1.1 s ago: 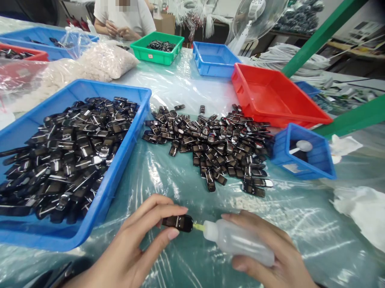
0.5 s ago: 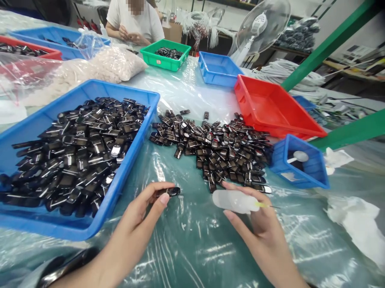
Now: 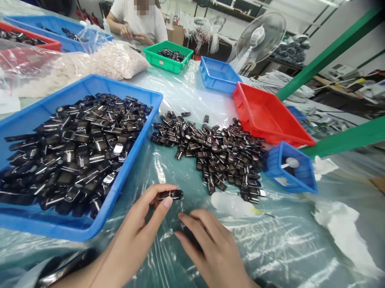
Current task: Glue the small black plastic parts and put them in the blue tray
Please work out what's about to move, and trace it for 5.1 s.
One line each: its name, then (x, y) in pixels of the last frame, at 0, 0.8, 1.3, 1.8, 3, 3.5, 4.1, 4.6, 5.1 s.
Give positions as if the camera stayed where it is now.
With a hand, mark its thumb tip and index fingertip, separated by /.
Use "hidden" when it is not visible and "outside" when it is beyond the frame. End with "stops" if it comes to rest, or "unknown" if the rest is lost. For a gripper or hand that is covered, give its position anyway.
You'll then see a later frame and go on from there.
translucent glue bottle with yellow nozzle: (233, 205) (233, 205) (233, 205) (233, 205) (233, 227) (244, 230) (245, 240) (241, 244) (243, 245)
small black plastic part: (171, 195) (186, 225) (187, 234) hidden hidden hidden hidden hidden hidden
small black plastic part: (179, 152) (179, 152) (179, 152) (179, 152) (182, 216) (175, 229) (183, 214) (188, 225) (188, 227)
left hand: (171, 197)/(177, 190) (186, 228)/(194, 222) (187, 234)/(201, 234) unknown
right hand: (183, 228)/(179, 218) (210, 223)/(206, 227) (206, 230)/(198, 228) (265, 244)/(295, 224) (227, 230)/(224, 211) (237, 233)/(224, 213) (236, 248)/(229, 222) (226, 257)/(226, 224) (226, 259)/(226, 225)

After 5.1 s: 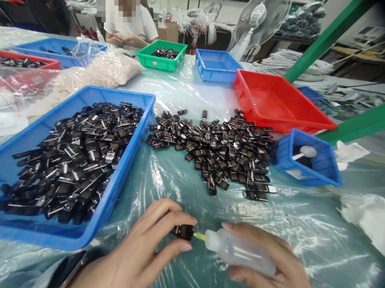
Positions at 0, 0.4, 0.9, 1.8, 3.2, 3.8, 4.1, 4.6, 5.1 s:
translucent glue bottle with yellow nozzle: (241, 252) (242, 252) (241, 251) (245, 249) (247, 209) stops
small black plastic part: (183, 231) (184, 233) (182, 230) (184, 230) (164, 199) (167, 207) (177, 224) (183, 238) (185, 263)
left hand: (184, 236)/(198, 228) (187, 240)/(199, 229) (187, 234)/(196, 228) (185, 237)/(199, 223) (167, 199)/(173, 192) (170, 207)/(179, 197) (175, 228)/(192, 214) (177, 239)/(198, 231) (149, 233)/(171, 205)
right hand: (226, 266)/(224, 229) (226, 267)/(224, 229) (227, 265)/(225, 227) (231, 259)/(225, 226) (237, 215)/(236, 194) (181, 229)/(164, 220) (193, 229)/(195, 231) (192, 236)/(196, 241) outside/(200, 258)

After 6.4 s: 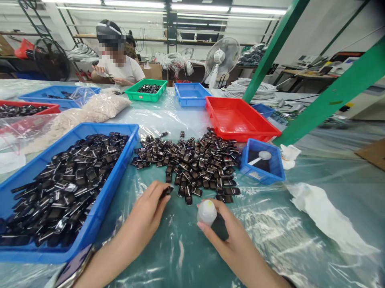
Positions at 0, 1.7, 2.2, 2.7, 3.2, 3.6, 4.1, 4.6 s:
translucent glue bottle with yellow nozzle: (207, 214) (205, 246) (206, 247) (206, 248) (206, 248) (206, 245) (203, 243) (195, 239)
small black plastic part: (167, 192) (160, 234) (160, 239) (159, 239) (159, 240) (158, 237) (159, 241) (158, 244)
left hand: (167, 194)/(172, 191) (159, 241)/(168, 228) (161, 245)/(169, 234) (161, 245)/(169, 234) (161, 243)/(168, 234) (159, 240)/(172, 225) (160, 244)/(174, 226) (161, 250)/(172, 234)
right hand: (203, 219)/(202, 205) (201, 256)/(195, 229) (204, 260)/(199, 230) unknown

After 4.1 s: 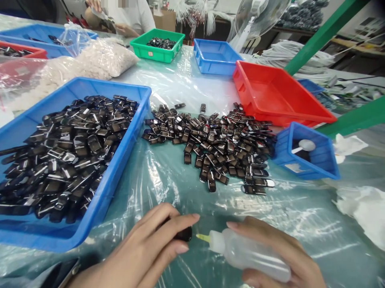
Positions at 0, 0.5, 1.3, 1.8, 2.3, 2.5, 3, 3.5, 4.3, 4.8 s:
translucent glue bottle with yellow nozzle: (250, 253) (248, 253) (246, 252) (246, 220) (244, 210) (244, 210) (244, 210) (244, 210) (244, 210) (240, 211)
small black plastic part: (183, 234) (184, 240) (182, 242) (157, 202) (158, 198) (161, 200) (168, 213) (172, 232) (107, 171) hidden
left hand: (186, 240)/(201, 219) (190, 250)/(200, 229) (191, 251)/(200, 234) (162, 205)/(170, 193) (161, 197)/(170, 191) (165, 201)/(174, 194) (169, 218)/(182, 211) (175, 238)/(190, 226) (121, 194)/(119, 161) (192, 172)/(190, 156)
right hand: (239, 269)/(228, 227) (240, 279)/(225, 233) (239, 269)/(228, 230) (239, 228)/(234, 199) unknown

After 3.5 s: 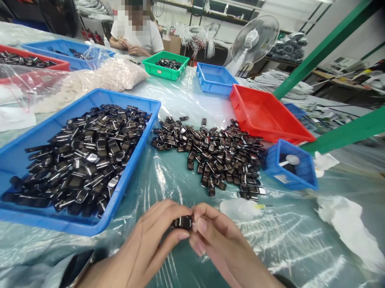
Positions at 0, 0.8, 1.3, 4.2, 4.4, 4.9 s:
translucent glue bottle with yellow nozzle: (240, 210) (240, 210) (236, 212) hidden (242, 235) (241, 234)
small black plastic part: (182, 222) (138, 167) hidden hidden hidden hidden
left hand: (185, 228)/(197, 219) (149, 185)/(144, 161) (195, 177)/(194, 163) (190, 226)/(202, 213) (189, 227)/(202, 216) (190, 228)/(200, 218)
right hand: (198, 216)/(196, 226) (236, 275)/(226, 232) (230, 217)/(225, 201) unknown

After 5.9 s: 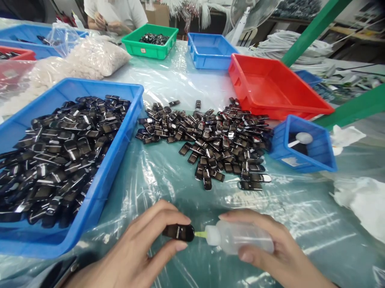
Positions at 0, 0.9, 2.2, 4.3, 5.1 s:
translucent glue bottle with yellow nozzle: (239, 238) (239, 238) (240, 235) (239, 207) (239, 207)
small black plastic part: (179, 232) (179, 233) (180, 226) (172, 216) (174, 230)
left hand: (180, 237)/(191, 226) (181, 238)/(189, 228) (177, 232)/(192, 219) (174, 219)/(185, 204) (174, 230)/(188, 224)
right hand: (231, 245)/(224, 221) (231, 247)/(222, 222) (231, 250)/(227, 218) (230, 243)/(220, 238) (196, 229)/(194, 237)

